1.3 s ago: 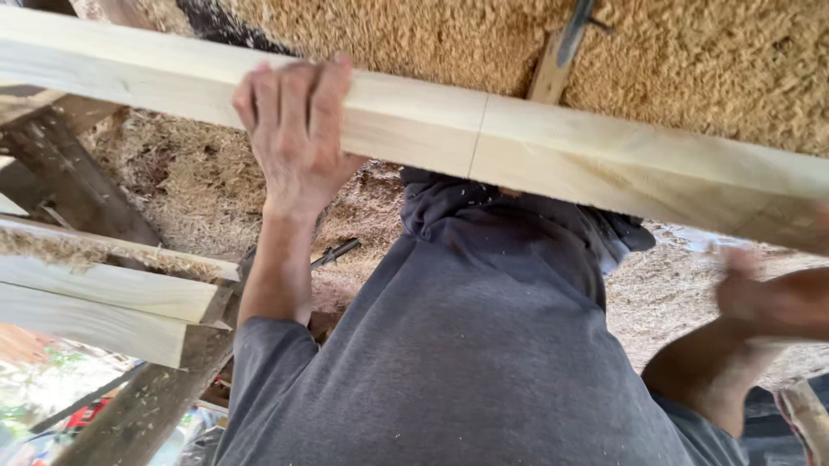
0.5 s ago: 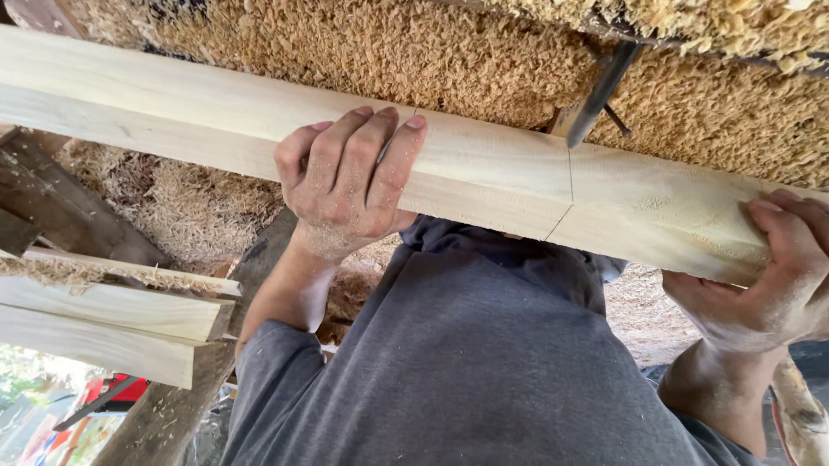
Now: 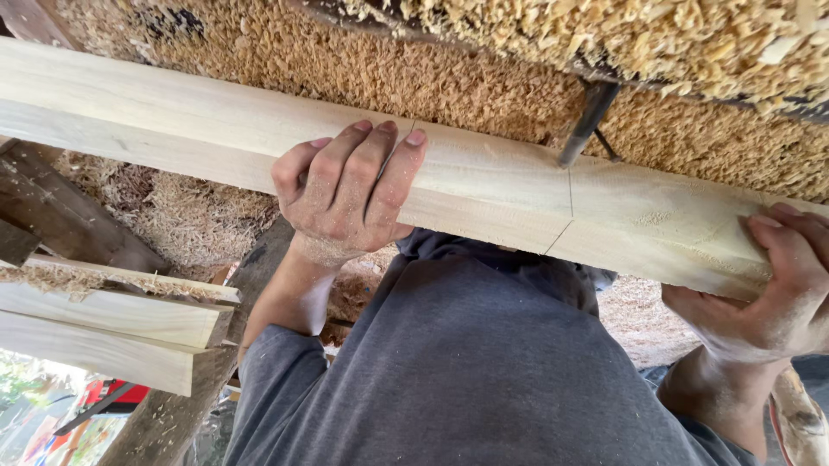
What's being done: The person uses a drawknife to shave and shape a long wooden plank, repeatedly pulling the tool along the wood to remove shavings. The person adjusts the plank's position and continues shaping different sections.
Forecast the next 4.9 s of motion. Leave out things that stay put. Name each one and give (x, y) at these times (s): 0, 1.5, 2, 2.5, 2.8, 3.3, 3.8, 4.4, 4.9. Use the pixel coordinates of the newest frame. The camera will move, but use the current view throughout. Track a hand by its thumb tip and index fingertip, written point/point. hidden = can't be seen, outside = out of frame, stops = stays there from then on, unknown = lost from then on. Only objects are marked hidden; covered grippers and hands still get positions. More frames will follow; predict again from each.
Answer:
long pale wooden plank with pencil marks: (414, 177) (419, 179) (420, 180) (417, 177) (410, 165) (429, 182) (427, 178) (427, 178) (439, 186)
left hand: (421, 193)/(412, 132) (430, 190)/(394, 133) (435, 229)/(391, 148) (435, 233)/(392, 147) (425, 201)/(386, 124) (440, 223)/(412, 149) (445, 219)/(409, 148) (460, 210)/(405, 139) (454, 202)/(423, 155)
right hand: (656, 254)/(732, 235) (673, 237)/(715, 216) (655, 231)/(718, 224) (655, 221)/(741, 205) (662, 205)/(754, 178) (661, 255)/(727, 234) (656, 232)/(738, 220) (680, 236)/(774, 203) (656, 252)/(742, 227)

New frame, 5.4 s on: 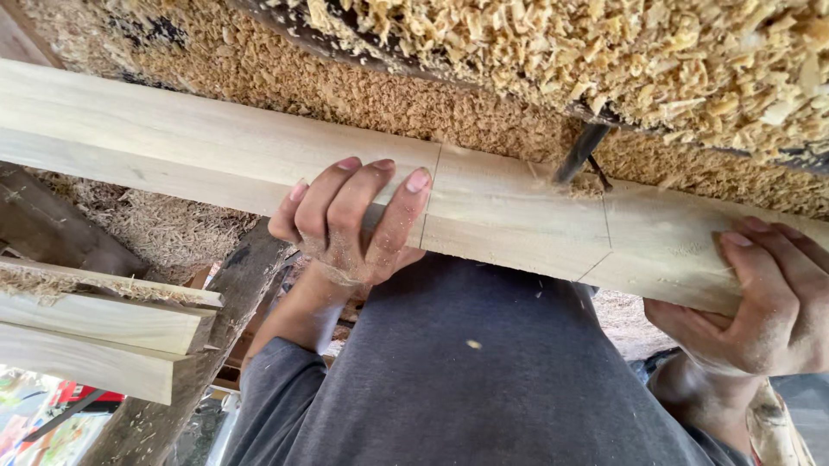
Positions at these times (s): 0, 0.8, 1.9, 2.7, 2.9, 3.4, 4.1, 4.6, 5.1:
long pale wooden plank with pencil marks: (430, 198) (432, 173) (443, 194) (453, 205) (460, 196) (463, 201) (470, 184) (471, 205) (478, 203)
left hand: (417, 197)/(415, 175) (451, 196)/(414, 156) (430, 193)/(438, 172) (462, 215)/(439, 186) (447, 207)/(454, 186) (456, 209)/(461, 187) (474, 198)/(454, 164) (438, 209)/(421, 178) (410, 196)/(410, 178)
right hand: (650, 249)/(735, 247) (677, 241)/(743, 218) (650, 271)/(738, 254) (695, 261)/(762, 240) (681, 260)/(759, 246) (679, 275)/(766, 248) (707, 263)/(782, 229) (690, 270)/(764, 249) unknown

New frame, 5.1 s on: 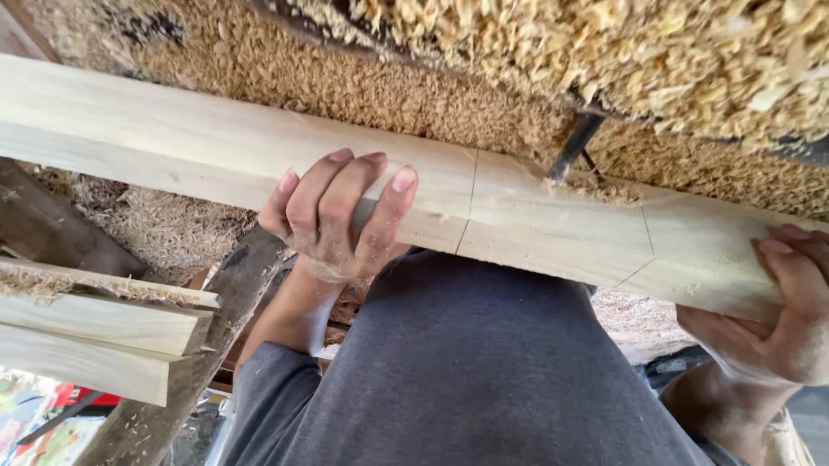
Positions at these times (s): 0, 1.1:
left hand: (404, 197)/(402, 178) (443, 205)/(401, 172)

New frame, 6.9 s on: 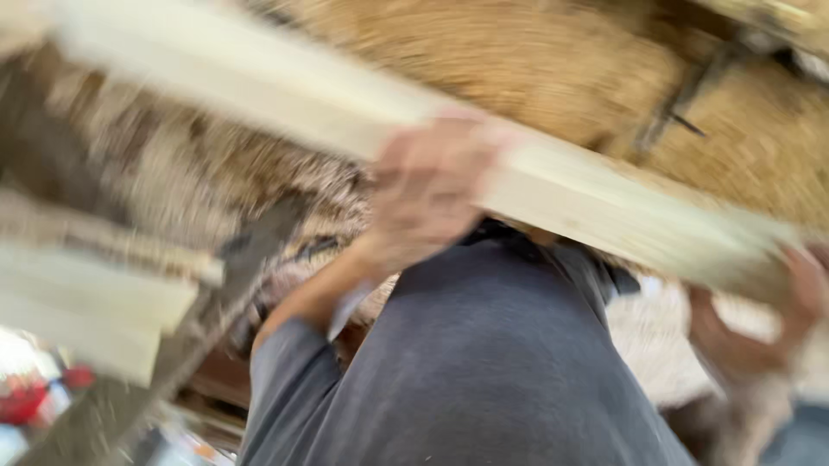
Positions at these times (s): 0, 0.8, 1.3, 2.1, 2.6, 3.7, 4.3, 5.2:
long pale wooden plank with pencil marks: (505, 172) (595, 192) (602, 185) (599, 202) (606, 200) (616, 177) (612, 181) (606, 187)
left hand: (500, 167)/(525, 133) (504, 154)/(516, 133) (497, 147)/(516, 127) (502, 178)/(512, 150) (512, 167)/(528, 145) (527, 160)/(522, 127) (522, 144)/(536, 105) (521, 149)/(538, 96)

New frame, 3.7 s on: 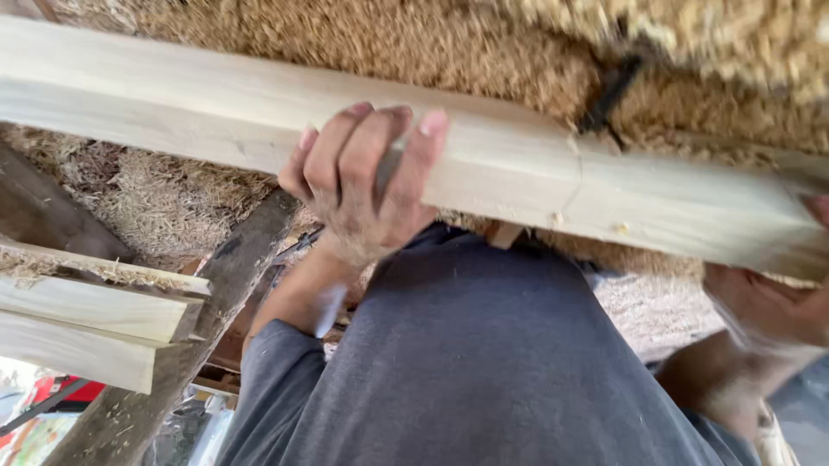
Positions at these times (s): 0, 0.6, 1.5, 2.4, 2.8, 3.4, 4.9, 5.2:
long pale wooden plank with pencil marks: (557, 172) (549, 180) (548, 183) (563, 181) (531, 181) (532, 161) (428, 158) (431, 156)
left hand: (455, 163)/(429, 137) (444, 148)/(435, 114) (445, 153)/(430, 106) (432, 131)/(441, 116) (379, 136)/(398, 113) (418, 144)/(397, 96) (361, 148)/(280, 87) (358, 149)/(271, 79)
right hand: (713, 231)/(779, 225) (694, 230)/(756, 228) (704, 239)/(771, 232) (711, 235)/(786, 219) (675, 228)/(755, 227) (668, 246)/(725, 224) (613, 228)/(655, 198) (603, 224)/(657, 195)

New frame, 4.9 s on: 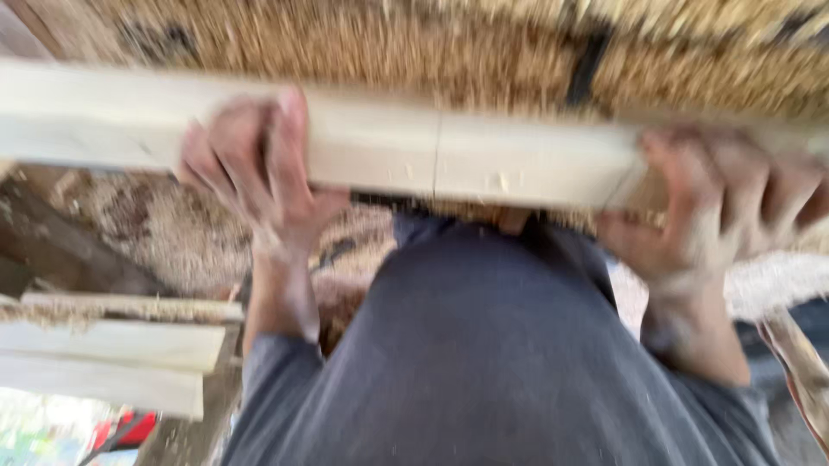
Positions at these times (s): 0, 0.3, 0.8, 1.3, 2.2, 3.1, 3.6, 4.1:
long pale wooden plank with pencil marks: (438, 153) (441, 150) (441, 142) (430, 143) (439, 153) (469, 147) (458, 154) (543, 157)
left hand: (373, 153)/(294, 105) (371, 154)/(285, 100) (365, 160)/(283, 102) (363, 163)/(275, 107) (371, 153)/(289, 101) (432, 137)/(451, 102) (438, 157)/(418, 94) (521, 147)/(558, 118)
right hand: (630, 193)/(667, 156) (620, 190)/(669, 152) (614, 194)/(667, 148) (615, 178)/(660, 145) (598, 203)/(655, 156) (706, 191)/(778, 161) (650, 169)/(738, 150) (760, 174)/outside

